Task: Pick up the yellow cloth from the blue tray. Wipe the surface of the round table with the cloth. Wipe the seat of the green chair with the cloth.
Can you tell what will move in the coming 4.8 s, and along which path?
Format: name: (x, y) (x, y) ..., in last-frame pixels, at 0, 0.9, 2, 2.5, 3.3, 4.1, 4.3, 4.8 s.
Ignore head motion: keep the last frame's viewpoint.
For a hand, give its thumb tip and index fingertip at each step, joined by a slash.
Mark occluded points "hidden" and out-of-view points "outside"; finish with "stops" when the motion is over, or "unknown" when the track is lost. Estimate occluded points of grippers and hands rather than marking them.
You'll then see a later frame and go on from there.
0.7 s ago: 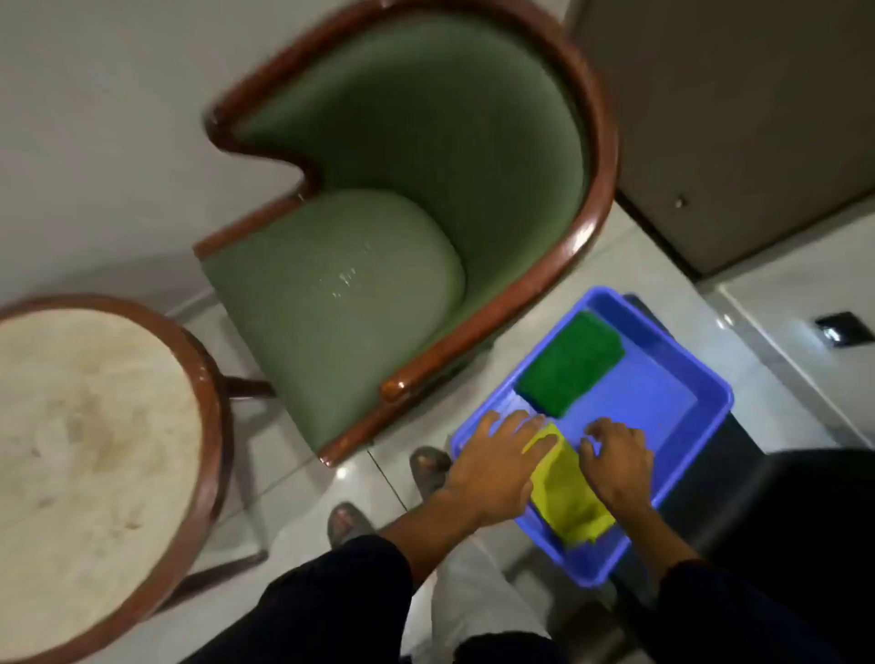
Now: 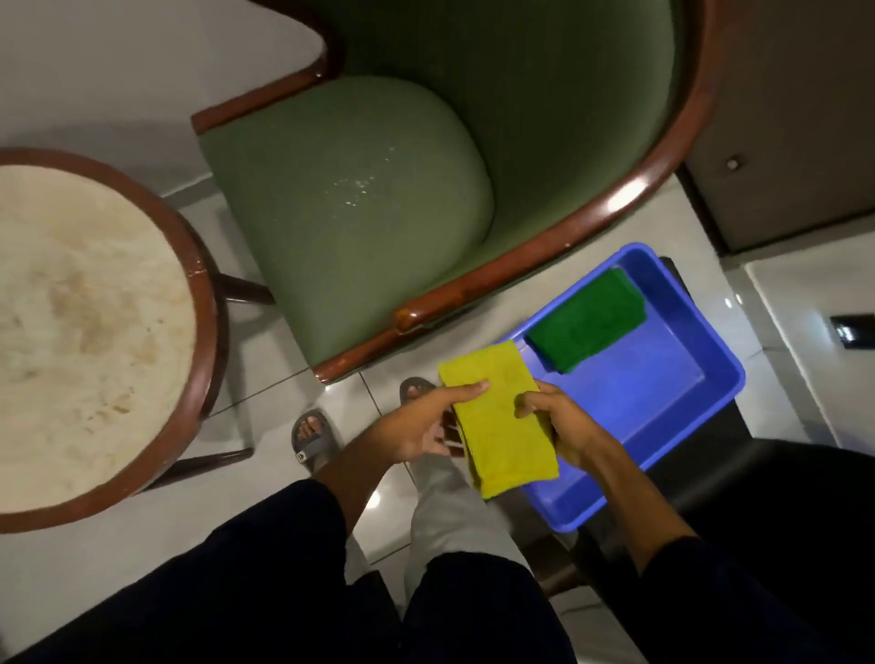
yellow cloth: (499, 418) (186, 334) (244, 316) (329, 234) (413, 159) (314, 144) (292, 255) (395, 255)
left hand: (491, 392)/(486, 391) (91, 310)/(65, 285) (128, 311)/(132, 290) (315, 235)/(313, 222) (249, 154)/(249, 124) (232, 144)/(240, 123) (217, 148)/(223, 122) (276, 196)/(273, 160)
right hand: (514, 416)/(492, 399) (149, 329)/(181, 286) (242, 277)/(269, 264) (331, 229)/(338, 200) (392, 134)/(415, 116) (281, 128)/(292, 105) (258, 273)/(242, 240) (381, 235)/(403, 219)

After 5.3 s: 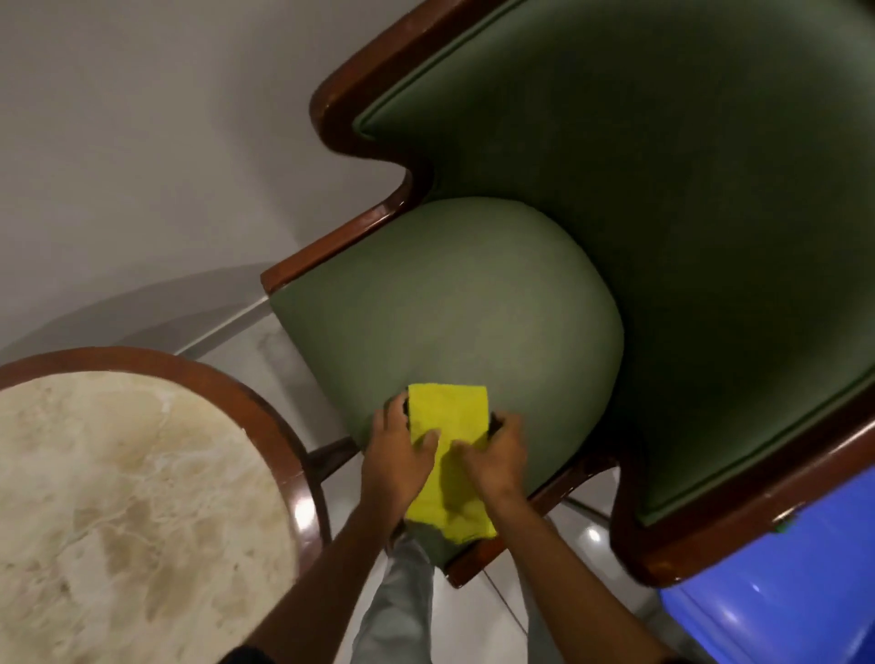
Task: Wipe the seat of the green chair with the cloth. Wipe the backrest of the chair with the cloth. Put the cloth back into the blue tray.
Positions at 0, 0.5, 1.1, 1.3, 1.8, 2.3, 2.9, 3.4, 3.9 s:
yellow cloth: (450, 459) (610, 367) (869, 225) (754, 201) (769, 68) outside outside outside outside
left hand: (437, 435)/(405, 396) (558, 298)/(644, 323) outside (802, 163)/(729, 152) (824, 16)/outside outside outside outside outside
right hand: (458, 446)/(487, 428) (647, 269)/(605, 331) outside outside outside outside outside outside outside

